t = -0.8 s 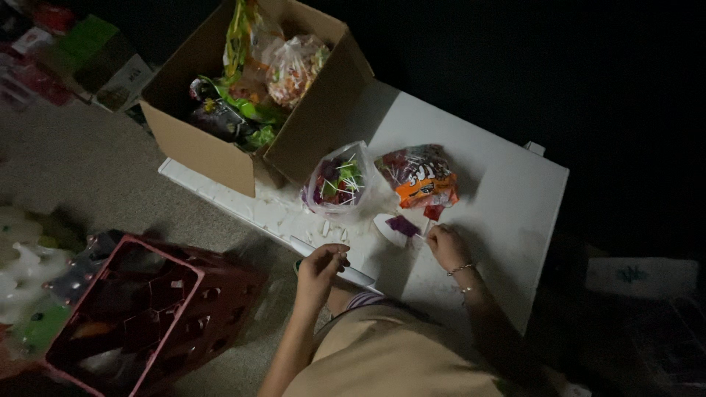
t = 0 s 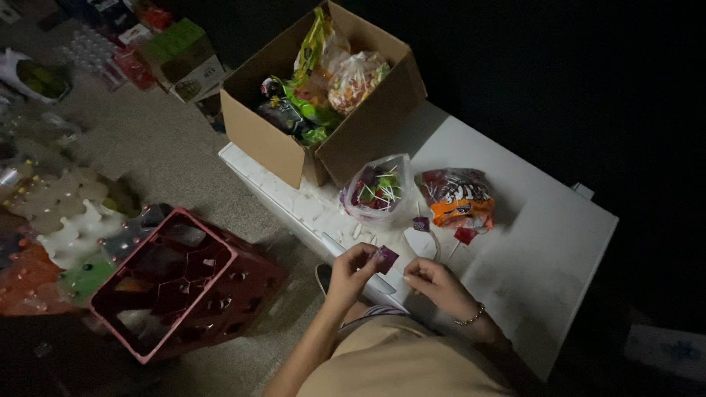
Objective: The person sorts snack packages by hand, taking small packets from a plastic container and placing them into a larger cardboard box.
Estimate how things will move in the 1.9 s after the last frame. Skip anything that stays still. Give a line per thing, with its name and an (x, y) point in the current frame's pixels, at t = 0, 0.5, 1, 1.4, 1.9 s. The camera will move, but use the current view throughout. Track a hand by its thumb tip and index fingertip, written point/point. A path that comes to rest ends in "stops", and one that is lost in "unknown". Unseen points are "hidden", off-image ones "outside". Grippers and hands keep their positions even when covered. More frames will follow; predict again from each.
purple square lollipop: (384, 259) (383, 245) hidden hidden hidden
purple square lollipop: (420, 223) (420, 223) (420, 223) (425, 220) (413, 247)
left hand: (387, 257)/(385, 255) (357, 244)/(368, 255) (349, 243)/(359, 249) (370, 245)/(378, 256) (394, 258)/(394, 245)
right hand: (406, 278)/(403, 279) (411, 257)/(409, 256) (414, 233)/(416, 233) (416, 235)/(426, 225) (410, 252)/(412, 254)

